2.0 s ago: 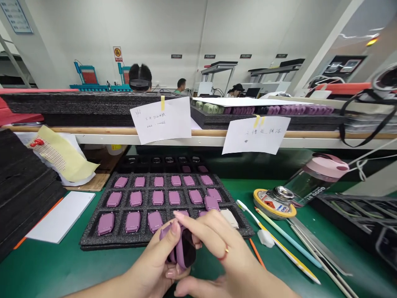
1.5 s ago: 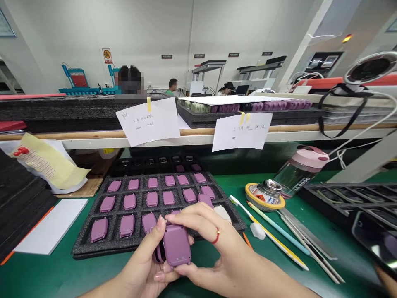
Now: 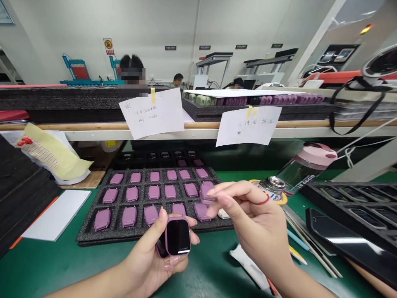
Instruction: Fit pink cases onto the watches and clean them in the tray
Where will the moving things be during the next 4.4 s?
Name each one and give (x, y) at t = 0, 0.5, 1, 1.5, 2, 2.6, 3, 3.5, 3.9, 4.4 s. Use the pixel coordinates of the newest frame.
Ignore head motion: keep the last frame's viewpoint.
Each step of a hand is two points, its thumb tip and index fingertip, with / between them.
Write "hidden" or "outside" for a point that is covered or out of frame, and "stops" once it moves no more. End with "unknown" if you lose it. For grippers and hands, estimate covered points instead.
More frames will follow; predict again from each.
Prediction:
pink-purple smartwatch: (178, 237) (179, 238) (178, 237) (180, 238) (187, 219) (208, 187) stops
pink-purple smartwatch: (162, 246) (161, 245) (160, 245) (162, 241) (167, 237) (180, 245) (177, 230) (179, 234) (178, 238) (177, 239)
clear screen film: (208, 193) (191, 207) (175, 240) hidden hidden hidden hidden hidden hidden hidden
clear screen film: hidden hidden hidden hidden hidden (180, 245) (177, 231) (180, 232) (202, 187) (183, 233)
left hand: (169, 204)/(193, 221) (169, 207)/(190, 227) (165, 206)/(188, 226) (166, 205)/(186, 236) (176, 207)/(183, 223) (186, 213)/(198, 248) (170, 203)/(184, 225) (172, 204)/(187, 223) (169, 204)/(192, 224) (170, 206)/(188, 229)
right hand: (217, 193)/(215, 204) (203, 219)/(197, 219) (197, 272)/(175, 255) (171, 263)/(172, 221) (191, 228)/(183, 202) (208, 179)/(205, 169) (176, 263)/(180, 240) (185, 218)/(191, 226) (217, 197)/(218, 193) (206, 257)/(181, 245)

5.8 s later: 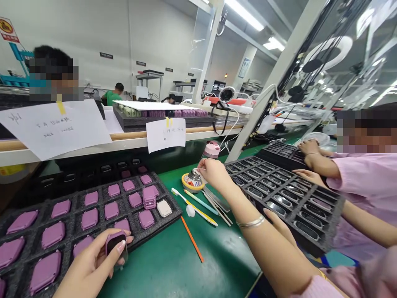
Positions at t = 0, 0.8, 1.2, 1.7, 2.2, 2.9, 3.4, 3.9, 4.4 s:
pink-purple smartwatch: (116, 245) (110, 250) (112, 252) (119, 248) (119, 251) (116, 247) (117, 251) (122, 252) (121, 253)
white cleaning cloth: (198, 172) (102, 245) (104, 244) (125, 233) (122, 236) (121, 235) (122, 238) (127, 239) (129, 238)
left hand: (128, 239)/(129, 233) (126, 245)/(128, 245) (126, 248)/(128, 250) (128, 247)/(131, 243) (128, 253)/(130, 248) (131, 242)/(129, 246) (133, 246)/(131, 249) (135, 250)/(136, 250) (134, 252)/(134, 253)
right hand: (195, 165)/(195, 166) (112, 241)/(112, 247) (119, 239)/(122, 249) (130, 228)/(133, 240) (115, 232)/(123, 237) (121, 233)/(122, 238) (122, 237)/(122, 238) (121, 248)/(123, 242) (121, 250)/(125, 244)

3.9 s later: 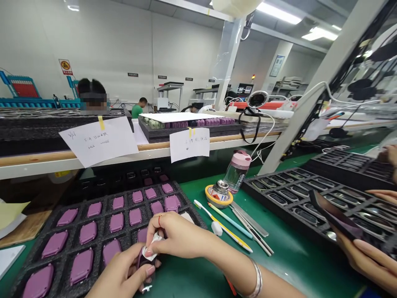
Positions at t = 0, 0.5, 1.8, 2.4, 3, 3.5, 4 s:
pink-purple smartwatch: (146, 259) (145, 260) (139, 262) (140, 262) (135, 269) (133, 270) (129, 278)
white cleaning cloth: (151, 248) (153, 246) (157, 250) (189, 272) (190, 292) stops
clear screen film: hidden hidden hidden hidden (152, 235) (128, 272) hidden
left hand: (158, 261)/(158, 260) (157, 262)/(156, 263) (160, 256)/(157, 259) (157, 252)/(158, 248) (129, 236)/(153, 253) (123, 243)/(152, 248) (120, 237)/(144, 257)
right hand: (145, 255)/(147, 249) (145, 257)/(149, 252) (143, 248)/(143, 252) (180, 265)/(178, 267) (161, 238)/(161, 246) (143, 296)/outside outside/(123, 253)

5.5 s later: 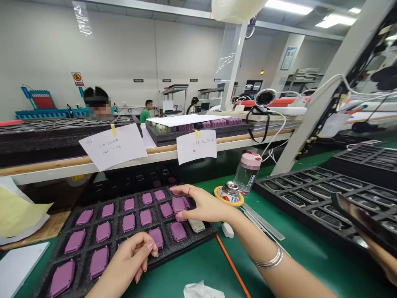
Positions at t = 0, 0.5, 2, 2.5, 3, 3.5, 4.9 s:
right hand: (178, 217)/(170, 191) (173, 217)/(175, 212) (122, 187)/(124, 184) (106, 194)/(109, 189) (79, 205)/(83, 197) (107, 210)/(106, 199) (142, 168)/(144, 165)

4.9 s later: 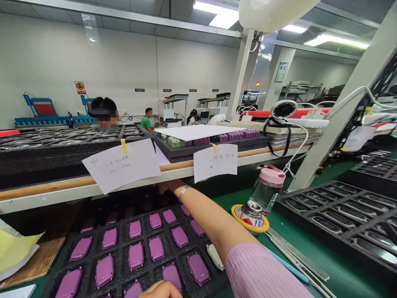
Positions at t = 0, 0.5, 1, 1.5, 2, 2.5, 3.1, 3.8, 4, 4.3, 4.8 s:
bunch of three pink-purple watches: hidden hidden (146, 197) outside outside outside outside outside outside outside outside

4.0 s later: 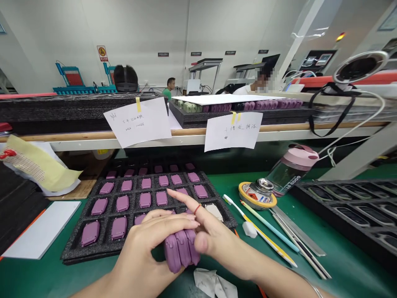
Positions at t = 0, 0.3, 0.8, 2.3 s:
bunch of three pink-purple watches: (182, 250) (185, 241) stops
left hand: (194, 249)/(199, 224) (203, 275)/(175, 188) (207, 274)/(189, 226) (189, 254)/(193, 223)
right hand: (194, 252)/(168, 191) (167, 284)/(179, 177) (170, 269)/(184, 182) (173, 263)/(182, 181)

